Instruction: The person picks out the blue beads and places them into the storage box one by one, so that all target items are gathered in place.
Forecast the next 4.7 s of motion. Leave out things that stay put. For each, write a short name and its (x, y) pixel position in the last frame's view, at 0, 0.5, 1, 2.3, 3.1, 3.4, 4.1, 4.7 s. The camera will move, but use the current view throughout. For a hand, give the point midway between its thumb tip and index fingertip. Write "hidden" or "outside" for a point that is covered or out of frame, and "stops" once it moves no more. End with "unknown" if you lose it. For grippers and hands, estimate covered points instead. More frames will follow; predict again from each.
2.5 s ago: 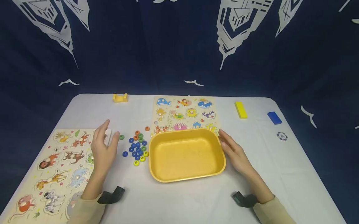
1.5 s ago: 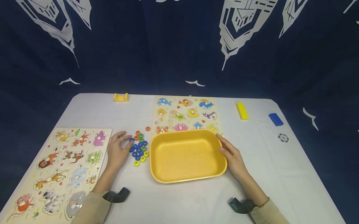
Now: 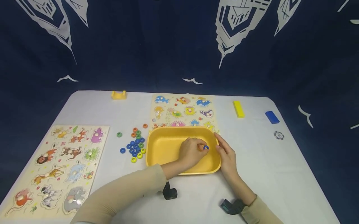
blue bead: (122, 150) (122, 150) (122, 150) (123, 150) (200, 148) (200, 150) stops
left hand: (211, 148) (212, 152) (184, 142) (128, 149) (205, 149) (206, 151) (178, 141) (129, 141)

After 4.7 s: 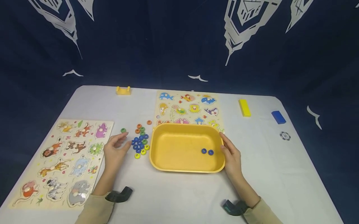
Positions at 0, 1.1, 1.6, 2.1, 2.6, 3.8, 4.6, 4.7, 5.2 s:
blue bead: (133, 142) (161, 130) (202, 153) stops
blue bead: (136, 139) (136, 139) (136, 139) (136, 139) (136, 139) (134, 141) (191, 140) (197, 143) (202, 150)
left hand: (133, 137) (165, 133) (205, 154) (207, 153) (180, 141) (138, 140) (196, 141) (201, 144) (206, 151)

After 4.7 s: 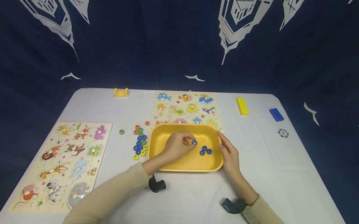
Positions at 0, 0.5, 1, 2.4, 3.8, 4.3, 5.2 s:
blue bead: (195, 142) (199, 149) stops
blue bead: (140, 139) (140, 139) (140, 139) (140, 131) (198, 151) stops
left hand: (199, 143) (204, 150) (177, 134) (147, 131) (190, 138) (147, 132) (150, 135)

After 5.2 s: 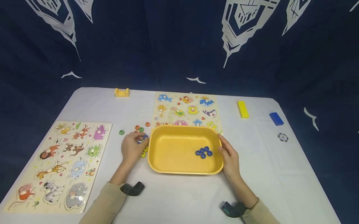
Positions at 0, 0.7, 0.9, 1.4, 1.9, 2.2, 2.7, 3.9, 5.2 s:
blue bead: (145, 138) (191, 143) (194, 151) (200, 156) stops
blue bead: (135, 149) (135, 149) (135, 149) (135, 149) (135, 149) (135, 149) (135, 148) (198, 152) (199, 149)
left hand: (150, 136) (195, 144) (199, 151) (200, 151) (144, 141) (136, 144) (139, 148) (201, 152) (140, 141)

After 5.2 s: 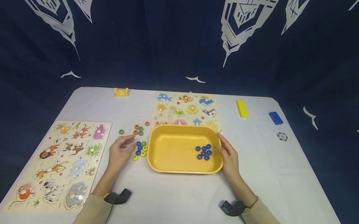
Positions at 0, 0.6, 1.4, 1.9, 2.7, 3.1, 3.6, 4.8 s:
blue bead: (139, 144) (137, 141) (191, 146) (196, 152) stops
blue bead: (138, 152) (138, 152) (138, 152) (138, 152) (138, 152) (139, 153) (137, 146) (194, 151)
left hand: (139, 140) (142, 141) (196, 148) (200, 153) (140, 149) (144, 154) (143, 146) (199, 152)

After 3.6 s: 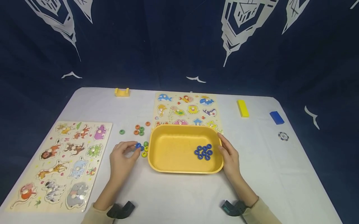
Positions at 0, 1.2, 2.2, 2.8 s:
blue bead: (138, 146) (195, 151) stops
left hand: (143, 146) (199, 152) (140, 145) (144, 149)

